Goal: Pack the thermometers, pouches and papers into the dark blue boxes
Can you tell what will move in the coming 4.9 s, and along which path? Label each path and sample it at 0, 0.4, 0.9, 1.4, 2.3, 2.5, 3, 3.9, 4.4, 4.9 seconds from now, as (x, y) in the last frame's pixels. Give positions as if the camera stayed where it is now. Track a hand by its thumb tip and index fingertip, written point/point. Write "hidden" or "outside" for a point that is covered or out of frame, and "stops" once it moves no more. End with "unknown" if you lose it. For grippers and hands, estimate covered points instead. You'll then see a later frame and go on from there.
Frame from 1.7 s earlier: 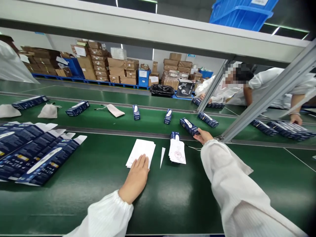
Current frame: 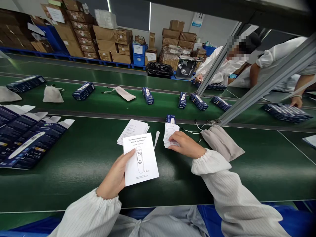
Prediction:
dark blue thermometer box: (35, 143) (35, 143) (35, 143) (35, 143) (35, 143) (35, 143) (35, 143) (35, 143) (29, 146) (124, 168)
grey drawstring pouch: (125, 94) (125, 94) (125, 94) (125, 94) (135, 100) (130, 96) (107, 126) (85, 163) (87, 152) (114, 136)
white instruction manual: (141, 159) (144, 163) (153, 158) (129, 136) (123, 134) (115, 132) (121, 162) (108, 173) (105, 163) (132, 149)
stamped paper certificate: (171, 135) (171, 135) (153, 149) (132, 136) (126, 134) (120, 132) (126, 159) hidden hidden hidden
left hand: (138, 151)/(140, 147) (142, 154)/(144, 149) (146, 140)/(155, 140) (128, 129)/(130, 124) (118, 127)/(127, 126) (116, 128)/(122, 121) (123, 140)/(136, 135) (110, 154)/(111, 139) (45, 136)/(46, 129) (121, 159)/(118, 150)
right hand: (170, 147)/(170, 143) (173, 145)/(170, 145) (154, 152)/(159, 155) (141, 107)/(144, 112) (143, 105)/(144, 101) (147, 101)/(142, 98) (136, 129)/(135, 123) (117, 166)/(121, 143) (108, 157)/(115, 151) (137, 146)/(144, 132)

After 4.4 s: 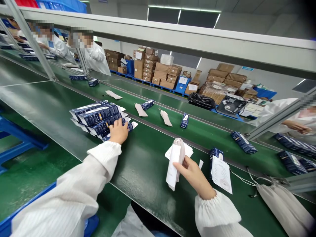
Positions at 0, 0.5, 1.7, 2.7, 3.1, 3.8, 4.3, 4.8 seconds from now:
dark blue thermometer box: (120, 130) (188, 178) (201, 179) (220, 176) (223, 179) (232, 176) (241, 138) (260, 139)
grey drawstring pouch: (180, 153) (219, 152) (215, 181) hidden hidden hidden hidden hidden
white instruction manual: (174, 166) (207, 166) hidden hidden hidden hidden hidden hidden
left hand: (134, 128)/(133, 123) (194, 170)/(188, 161) (206, 186)/(200, 164) (207, 176)/(211, 169) (203, 182)/(212, 176) (198, 161)/(192, 142) (185, 161)/(189, 158) (194, 149)/(190, 145)
right hand: (174, 162)/(174, 159) (210, 165)/(210, 155) (209, 175)/(202, 173) (212, 179)/(211, 167) (213, 185)/(213, 171) (225, 165)/(221, 153) (243, 143)/(238, 144) (225, 184)/(225, 181)

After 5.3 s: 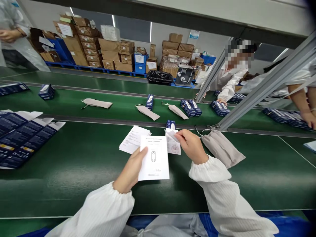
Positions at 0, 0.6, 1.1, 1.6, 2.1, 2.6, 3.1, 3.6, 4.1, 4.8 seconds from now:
grey drawstring pouch: (178, 111) (179, 107) (155, 110) (201, 132) (202, 153) hidden hidden hidden (204, 159) (204, 159)
grey drawstring pouch: (148, 113) (148, 113) (154, 100) (210, 131) (208, 146) hidden hidden hidden (215, 155) (215, 155)
grey drawstring pouch: (97, 103) (97, 103) (97, 103) (97, 103) (97, 103) (111, 105) (102, 102) hidden (84, 169) (36, 198)
white instruction manual: (154, 158) (150, 146) (150, 146) (150, 148) (134, 141) (122, 141) (114, 140) (124, 159) (123, 170) (99, 179)
stamped paper certificate: (173, 142) (151, 146) (151, 147) (151, 147) (135, 141) (124, 140) (116, 140) (127, 157) hidden hidden
left hand: (147, 145)/(152, 143) (147, 138)/(149, 136) (146, 137)/(147, 136) (149, 140)/(148, 136) (130, 135)/(134, 132) (116, 133)/(122, 132) (108, 132)/(113, 126) (119, 144)/(131, 138) (113, 150)/(126, 141) (99, 165)/(104, 148)
right hand: (174, 137)/(173, 141) (182, 112)/(183, 111) (160, 115)/(161, 112) (208, 143)/(207, 136) (196, 141)/(202, 132) (123, 109)/(124, 107) (134, 107)/(128, 105) (136, 134)/(136, 126) (121, 160)/(126, 141) (103, 180)/(103, 162)

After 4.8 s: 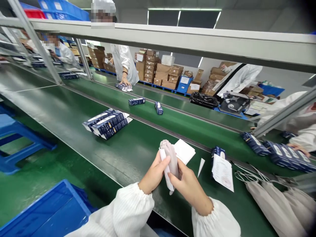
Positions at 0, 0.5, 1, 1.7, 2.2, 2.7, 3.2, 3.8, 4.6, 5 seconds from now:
dark blue thermometer box: (116, 127) (114, 124) (182, 155) (209, 172) (210, 168) (218, 171) (229, 171) (234, 170) (241, 137) (294, 147)
grey drawstring pouch: (170, 161) (180, 151) (216, 146) (247, 154) (227, 168) hidden hidden hidden hidden hidden
white instruction manual: (166, 169) (175, 161) (200, 157) (217, 158) hidden hidden hidden hidden hidden hidden
left hand: (170, 158)/(170, 147) (115, 119)/(116, 115) (179, 164)/(175, 150) (212, 175)/(207, 157) (210, 175)/(208, 157) (205, 168)/(203, 155) (203, 178)/(211, 170) (200, 177)/(205, 177) (186, 164)/(188, 159) (189, 161)/(190, 153)
right hand: (169, 171)/(168, 157) (176, 160)/(178, 155) (200, 158)/(201, 151) (216, 164)/(218, 154) (214, 167)/(211, 169) (212, 166)/(203, 156) (211, 180)/(211, 165) (214, 183)/(213, 179) (247, 143)/(243, 143) (229, 182)/(225, 170)

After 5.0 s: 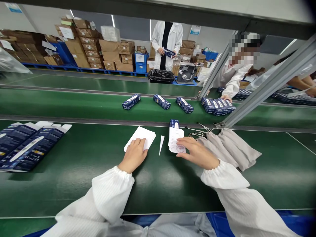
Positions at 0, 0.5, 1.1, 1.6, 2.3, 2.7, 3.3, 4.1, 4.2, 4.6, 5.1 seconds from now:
white instruction manual: (140, 140) (141, 141) (143, 138) (132, 136) (147, 182) (161, 185) (158, 192) (162, 199) (164, 194) (172, 176) (178, 183)
stamped paper certificate: (176, 140) (177, 140) (177, 139) (177, 139) (176, 139) (177, 139) (175, 141) (175, 142) (175, 143) (171, 165) (177, 179)
left hand: (146, 149)/(146, 140) (146, 146)/(146, 142) (147, 135)/(144, 129) (132, 133)/(134, 130) (146, 167)/(149, 164) (159, 169)/(162, 167) (157, 175)/(161, 172) (162, 180)/(166, 177) (164, 177)/(167, 175) (166, 157)/(172, 157) (172, 167)/(171, 161)
right hand: (179, 154)/(175, 144) (178, 153)/(177, 149) (179, 153)/(176, 146) (178, 152)/(177, 149) (179, 155)/(173, 145) (179, 155)/(174, 146) (178, 152)/(180, 153) (177, 151)/(174, 151) (178, 147)/(177, 150) (168, 174)/(170, 178) (208, 154)/(209, 147)

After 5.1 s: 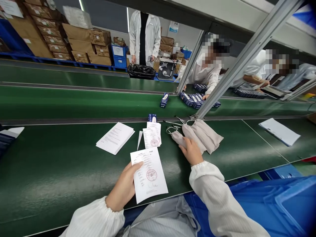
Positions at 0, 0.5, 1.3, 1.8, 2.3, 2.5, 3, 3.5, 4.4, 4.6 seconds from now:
dark blue thermometer box: (7, 140) (7, 140) (7, 140) (7, 140) (7, 140) outside (17, 179) (93, 165) (81, 171) (87, 168)
grey drawstring pouch: (182, 141) (195, 134) (121, 149) (93, 167) (52, 181) (66, 170) (87, 144) (127, 119) (99, 163) hidden
white instruction manual: (149, 174) (175, 166) (112, 167) (115, 169) (71, 185) (81, 175) (95, 153) (126, 129) hidden hidden
stamped paper certificate: (150, 171) (174, 164) (113, 163) hidden hidden hidden hidden hidden hidden hidden
left hand: (144, 161)/(146, 155) (170, 158)/(175, 155) (105, 152)/(116, 145) (103, 156)/(107, 143) (57, 159)/(73, 147) outside (67, 170)/(58, 156) (126, 162)/(114, 143) (100, 165)/(104, 145) (109, 160)/(112, 142)
right hand: (182, 144)/(183, 137) (202, 137)/(193, 130) (119, 150)/(123, 137) (111, 167)/(116, 144) (72, 181)/(81, 169) (74, 175)/(86, 163) (89, 155)/(102, 142) (122, 140)/(131, 127) (123, 149)/(116, 142) (117, 154)/(114, 145)

